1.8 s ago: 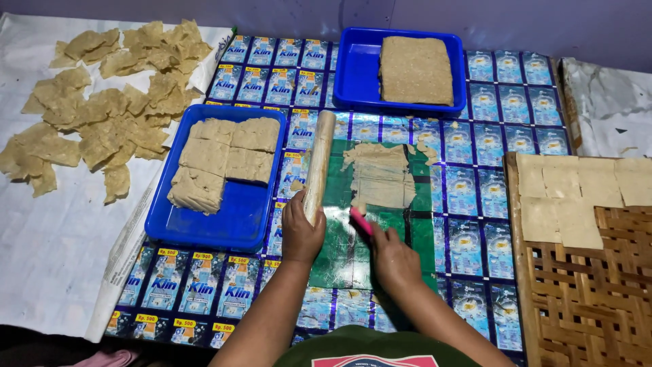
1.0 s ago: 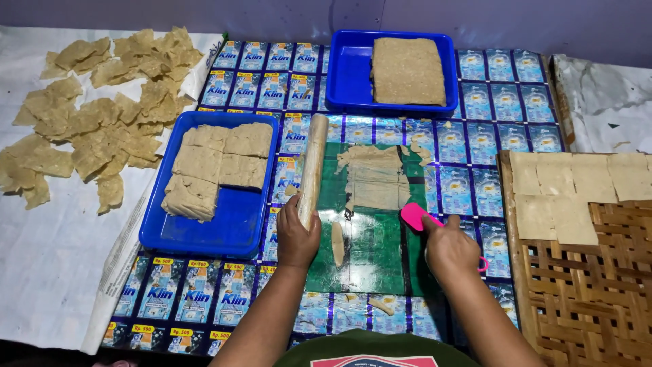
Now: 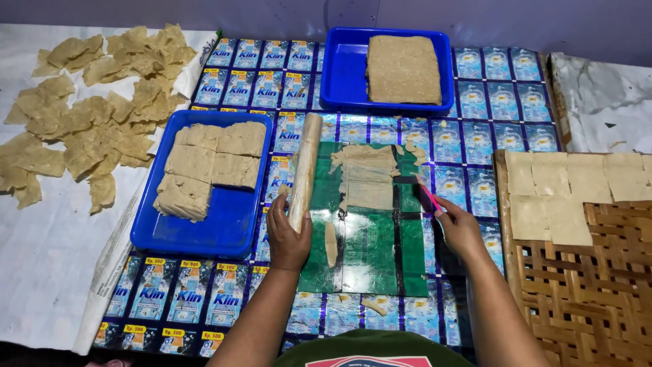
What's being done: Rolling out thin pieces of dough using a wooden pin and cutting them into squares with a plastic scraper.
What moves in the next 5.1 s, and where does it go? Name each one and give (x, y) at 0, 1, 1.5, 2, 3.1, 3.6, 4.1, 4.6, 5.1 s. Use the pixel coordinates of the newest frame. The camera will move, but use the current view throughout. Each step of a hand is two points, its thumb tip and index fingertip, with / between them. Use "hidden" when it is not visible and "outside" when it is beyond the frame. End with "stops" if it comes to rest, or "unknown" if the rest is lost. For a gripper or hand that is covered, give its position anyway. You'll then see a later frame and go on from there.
pink plastic scraper: (431, 199) (424, 212) (401, 224) (416, 224) (410, 198) (415, 209) stops
thin dough square: (370, 195) (370, 195) (370, 195) (370, 195) (379, 192) (344, 185) (382, 199) (459, 236) (610, 191)
small dough scrap: (420, 180) (406, 205) (388, 211) (370, 160) (375, 157) stops
left hand: (307, 214)/(287, 195) (332, 222)/(325, 200) (388, 214)/(388, 209) (365, 153)/(368, 151) (380, 198)/(381, 191) (336, 181)/(319, 162) (369, 190)/(352, 171) (419, 233)/(414, 236) (397, 243)/(397, 226)
right hand: (438, 215)/(436, 200) (439, 231)/(435, 213) (418, 237)/(411, 222) (433, 235)/(430, 222) (426, 202)/(417, 203) (419, 231)/(417, 212) (422, 198)/(404, 190) (488, 229)/(476, 221) (641, 212)/(642, 201)

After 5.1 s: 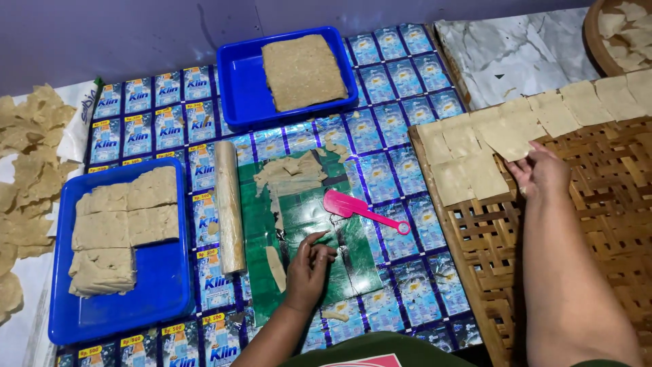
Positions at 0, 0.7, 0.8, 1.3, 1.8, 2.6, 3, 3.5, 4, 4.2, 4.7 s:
pink plastic scraper: (354, 207) (354, 207) (354, 207) (354, 207) (351, 206) (292, 244) (272, 238) (292, 192) (343, 154) (341, 151) (303, 165)
thin dough square: (506, 140) (519, 167) stops
narrow dough strip: (276, 268) (276, 268) (276, 268) (276, 268) (276, 268) (262, 233) (258, 228) hidden hidden hidden hidden
left hand: (326, 252)/(323, 233) (327, 251)/(327, 233) (327, 252)/(327, 233) (328, 253)/(327, 234) (319, 252)/(320, 232) (243, 248)/(234, 233) stops
right hand: (533, 153)/(533, 142) (544, 183)/(543, 172) (543, 185)/(542, 174) (535, 190)/(540, 179) (381, 230)/(382, 217) (325, 254)/(304, 245) (298, 249)/(281, 238) (320, 213)/(305, 198) (362, 170)/(361, 166) (358, 160)/(359, 155) (318, 164)/(307, 162)

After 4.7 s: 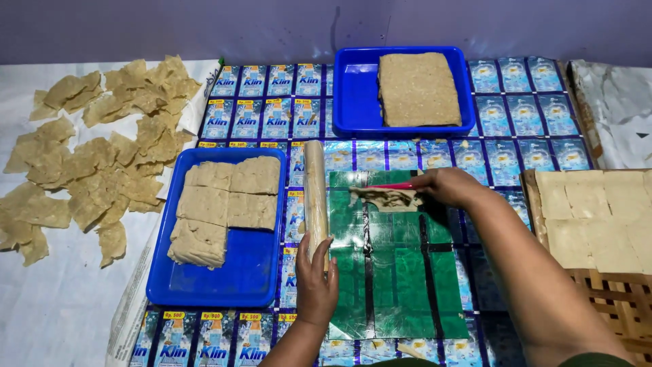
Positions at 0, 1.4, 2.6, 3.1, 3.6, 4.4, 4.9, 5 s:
wooden rolling pin: (317, 206) (323, 202) (387, 191) (391, 199) (390, 206) (387, 231) (388, 250) (388, 247)
pink plastic scraper: (397, 187) (411, 211) hidden hidden hidden (478, 234) stops
ragged dough sheet: (388, 199) (384, 210) (392, 223) stops
left hand: (333, 261)/(329, 240) (330, 242)/(306, 211) (376, 202)/(378, 172) (375, 186)/(369, 166) (368, 184)/(364, 159) (367, 229)/(363, 204) (363, 269)/(362, 239) (366, 260)/(361, 231)
right hand: (420, 192)/(407, 186) (433, 249)/(419, 220) (425, 171)/(426, 162) (430, 185)/(438, 166) (424, 175)/(426, 156) (420, 222)/(433, 196) (421, 266)/(440, 230) (420, 256)/(439, 222)

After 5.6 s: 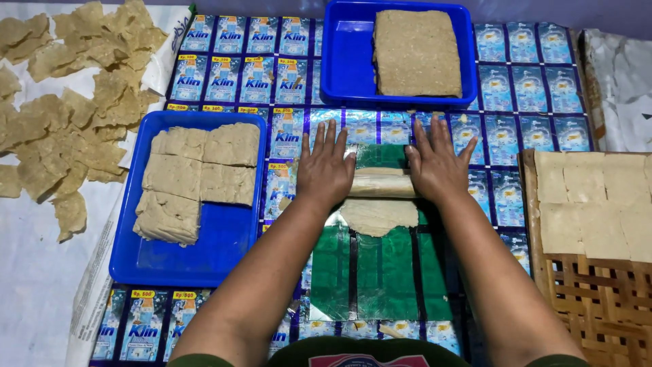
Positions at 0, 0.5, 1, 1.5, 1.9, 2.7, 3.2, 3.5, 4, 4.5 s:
wooden rolling pin: (375, 182) (376, 179) (372, 212) (376, 241) (381, 230) (313, 199) stops
pink plastic scraper: (466, 214) (466, 214) (466, 214) (466, 214) (462, 210) (419, 260) (418, 233) (417, 214) (413, 200) (367, 256)
left hand: (354, 155)/(344, 132) (347, 144)/(339, 116) (349, 205)/(345, 177) (349, 259)/(345, 229) (347, 265)/(333, 239) (324, 253)/(306, 227) stops
right hand: (409, 147)/(417, 124) (409, 138)/(421, 115) (405, 203)/(420, 173) (409, 265)/(428, 230) (460, 232)/(480, 222) (417, 282)/(423, 289) (417, 253)/(423, 260) (415, 233)/(421, 240) (411, 218)/(417, 222) (366, 281)/(375, 272)

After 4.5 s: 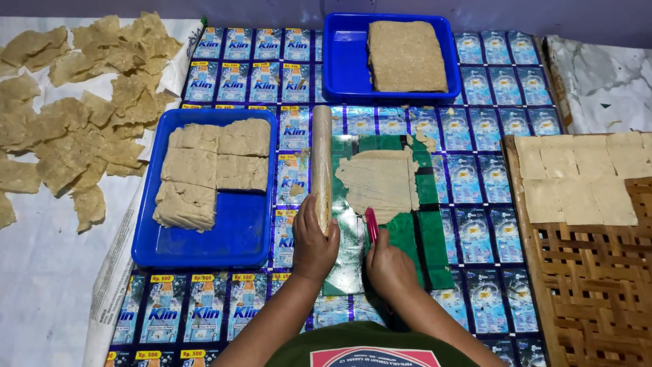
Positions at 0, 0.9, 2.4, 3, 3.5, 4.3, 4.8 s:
pink plastic scraper: (372, 226) (366, 172) (406, 170) (392, 168) (439, 200) (395, 201) (423, 193)
right hand: (373, 249)/(380, 242) (366, 193)/(374, 187) (422, 171)/(424, 174) (407, 179)/(406, 173) (460, 208)/(456, 202) (410, 205)/(407, 202) (440, 211)/(432, 197)

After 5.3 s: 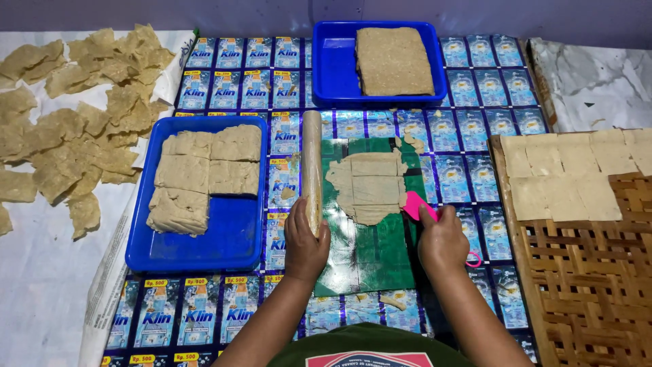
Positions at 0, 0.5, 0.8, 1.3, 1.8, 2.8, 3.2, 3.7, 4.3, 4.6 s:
pink plastic scraper: (419, 208) (422, 188) (422, 211) (404, 230) (418, 210) (421, 204) (423, 179) (419, 202) (446, 206) (446, 206)
thin dough square: (375, 190) (375, 190) (375, 190) (375, 190) (375, 190) (375, 190) (384, 184) (356, 179) (425, 218) (486, 247)
left hand: (323, 222)/(307, 201) (324, 224)/(307, 202) (325, 224)/(308, 203) (326, 224)/(309, 203) (327, 222)/(307, 202) (401, 229)/(385, 193) (384, 189)/(384, 184) (354, 177)/(353, 170) (406, 201)/(411, 213) (453, 229)/(454, 256)
right hand: (429, 227)/(421, 211) (428, 205)/(429, 198) (423, 230)/(424, 224) (404, 246)/(404, 244) (419, 226)/(421, 221) (424, 211)/(418, 205) (432, 189)/(425, 192) (410, 211)/(407, 198) (455, 215)/(442, 208) (514, 237)/(501, 231)

